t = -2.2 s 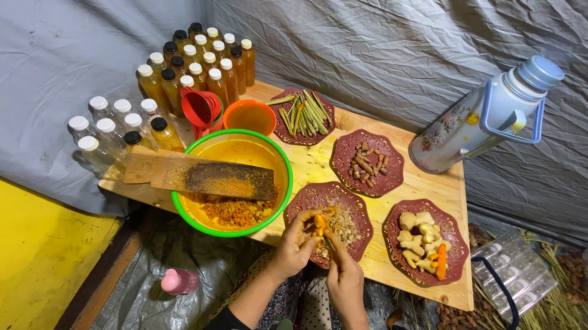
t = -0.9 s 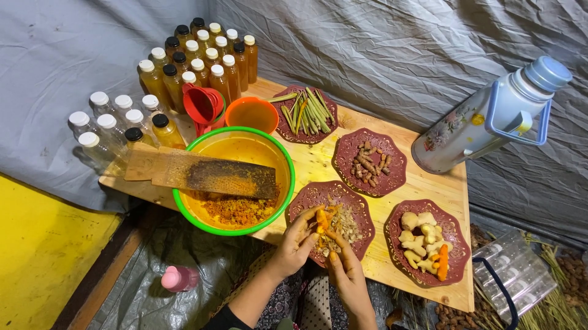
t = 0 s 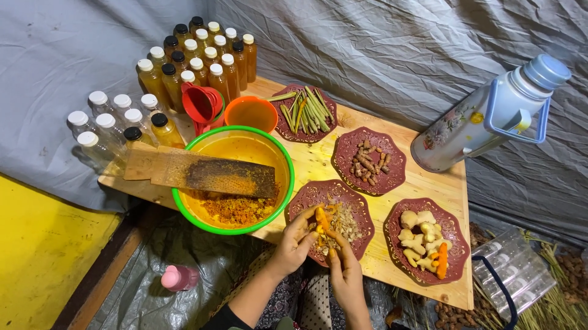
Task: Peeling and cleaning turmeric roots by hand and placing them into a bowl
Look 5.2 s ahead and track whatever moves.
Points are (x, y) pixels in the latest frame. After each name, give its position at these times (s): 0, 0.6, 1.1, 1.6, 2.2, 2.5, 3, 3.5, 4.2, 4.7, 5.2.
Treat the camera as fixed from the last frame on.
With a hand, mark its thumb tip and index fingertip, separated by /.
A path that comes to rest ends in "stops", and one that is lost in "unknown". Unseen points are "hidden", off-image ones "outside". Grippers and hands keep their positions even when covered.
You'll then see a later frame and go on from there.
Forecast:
knobby peeled turmeric root: (322, 220) (316, 216) (320, 220) (324, 223) (326, 227) (328, 225) (337, 239) (412, 256) (435, 255) stops
small red-handled knife: (329, 240) (327, 237) (344, 240) (339, 240) (353, 242) (344, 240) (357, 244) (361, 247) (367, 250) (383, 251) (392, 253)
left hand: (318, 235)/(322, 203) (315, 230)/(309, 203) (313, 233)/(315, 207) (320, 238)/(321, 210) (321, 241)/(323, 213) (324, 241)/(325, 212) (334, 251)/(341, 218) (307, 218)/(319, 201) (331, 230)/(330, 229) (343, 219)/(349, 207) (371, 173)/(381, 157)
right hand: (330, 253)/(329, 230) (331, 259)/(329, 229) (345, 247)/(345, 236) (336, 250)/(336, 226) (348, 249)/(353, 228) (344, 250)/(345, 234) (346, 248)/(343, 239) (418, 255)/(416, 256) (360, 249)/(373, 232) (377, 247)/(387, 236) (387, 250)/(393, 241)

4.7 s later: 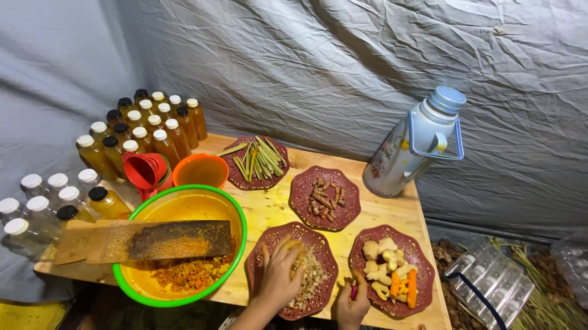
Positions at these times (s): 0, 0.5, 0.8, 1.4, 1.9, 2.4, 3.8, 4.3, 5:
long slender turmeric root: hidden hidden hidden (339, 204) (306, 259) (292, 284) (295, 290) (297, 289) (288, 277)
small red-handled knife: (354, 289) (363, 290) (365, 290) (362, 282) (358, 281) (305, 284) (309, 289) (318, 283) (297, 306)
left hand: (302, 265)/(306, 251) (331, 210)/(338, 192) (333, 206)/(336, 200) (339, 202)/(342, 199) (307, 260)/(312, 253) (287, 277)/(288, 273) (290, 287)/(287, 284) (291, 289)/(291, 284) (284, 282)/(283, 262)
right hand: (348, 285)/(355, 272) (358, 287)/(362, 277) (360, 288)/(363, 278) (358, 276)/(361, 267) (351, 276)/(355, 260) (307, 295)/(311, 271) (309, 297)/(307, 286) (320, 289)/(316, 277) (300, 320)/(297, 296)

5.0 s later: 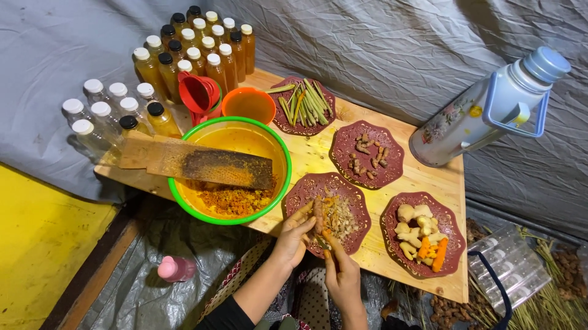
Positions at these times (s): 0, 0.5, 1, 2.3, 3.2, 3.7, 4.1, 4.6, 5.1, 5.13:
long slender turmeric root: (318, 216) (318, 217) (321, 218) (320, 218) (318, 224) (320, 229) (314, 221) (316, 224) stops
small red-handled knife: (324, 243) (325, 243) (326, 242) (325, 238) (323, 226) (325, 222) (323, 220) (324, 220) stops
left hand: (315, 219)/(314, 202) (316, 222)/(314, 203) (320, 225)/(318, 204) (317, 224)/(316, 205) (316, 226)/(317, 206) (314, 231)/(313, 215) (311, 221)/(312, 202) (313, 224)/(314, 205) (315, 228)/(316, 210) (315, 228)/(316, 210)
right hand: (326, 256)/(326, 234) (332, 256)/(330, 235) (331, 256)/(330, 231) (329, 252)/(331, 230) (328, 241)/(329, 212) (330, 232)/(329, 214) (326, 234)/(328, 208) (329, 234)/(328, 207) stops

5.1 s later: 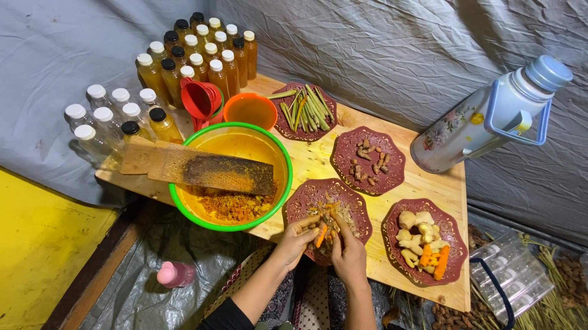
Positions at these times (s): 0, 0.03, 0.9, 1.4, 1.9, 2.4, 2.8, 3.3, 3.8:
long slender turmeric root: (322, 233) (322, 233) (324, 236) (322, 240) (319, 228) (316, 221) (319, 220) (321, 223) (326, 224)
small red-handled knife: (331, 225) (331, 226) (332, 225) (334, 227) (344, 225) (321, 243) (324, 244) (325, 245) (329, 243)
right hand: (335, 238)/(333, 213) (335, 238)/(334, 213) (338, 236)/(335, 215) (337, 233)/(333, 217) (343, 232)/(354, 208) (323, 256)/(324, 232) (328, 256)/(328, 231) (327, 256)/(328, 234) (332, 253)/(334, 232)

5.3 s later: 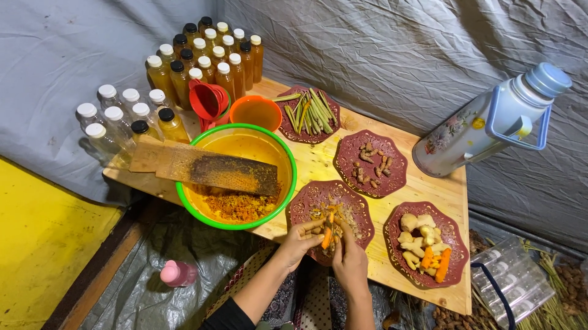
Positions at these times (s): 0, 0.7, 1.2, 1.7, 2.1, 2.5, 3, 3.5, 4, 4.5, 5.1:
long slender turmeric root: (328, 233) (329, 235) (329, 238) (324, 228) (318, 219) (317, 219) (319, 220) (325, 226) (326, 227) (326, 230) (325, 234)
small red-handled knife: (334, 230) (336, 230) (339, 227) (339, 227) (322, 240) (323, 239) (325, 238) (331, 233) stops
left hand: (324, 241)/(325, 219) (324, 242)/(327, 221) (324, 247)/(328, 225) (320, 234)/(322, 215) (313, 226)/(313, 208) (313, 229)/(312, 209) (314, 230)/(314, 209) (321, 235)/(321, 213) (322, 237)/(322, 213) (322, 236)/(323, 213) (323, 241)/(323, 216)
right hand: (339, 241)/(337, 219) (341, 243)/(341, 219) (343, 240)/(342, 219) (340, 233)/(342, 214) (326, 252)/(327, 227) (329, 252)/(326, 228) (331, 252)/(329, 226) (335, 247)/(334, 220) stops

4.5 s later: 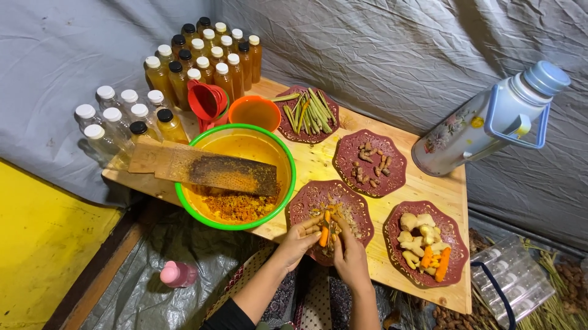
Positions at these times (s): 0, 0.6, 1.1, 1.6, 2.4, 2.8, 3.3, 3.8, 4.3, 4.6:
long slender turmeric root: (325, 230) (325, 233) (326, 236) (326, 237) (321, 226) (319, 219) (320, 218) (324, 218) stops
small red-handled knife: (334, 228) (334, 230) (335, 226) (336, 225) (342, 226) (326, 241) (328, 238) (329, 238) stops
left hand: (321, 235)/(323, 213) (323, 241)/(323, 216) (324, 243)/(325, 220) (322, 245)/(326, 222) (319, 234)/(321, 216) (314, 227)/(315, 212) (316, 224)/(318, 209) (318, 231)/(320, 212) stops
right hand: (337, 240)/(334, 214) (336, 243)/(335, 218) (338, 238)/(338, 214) (341, 236)/(339, 216) (348, 237)/(353, 215) (331, 255)/(327, 228) (333, 251)/(331, 227) (335, 250)/(333, 222) (335, 246)/(333, 221) (335, 243)/(334, 222)

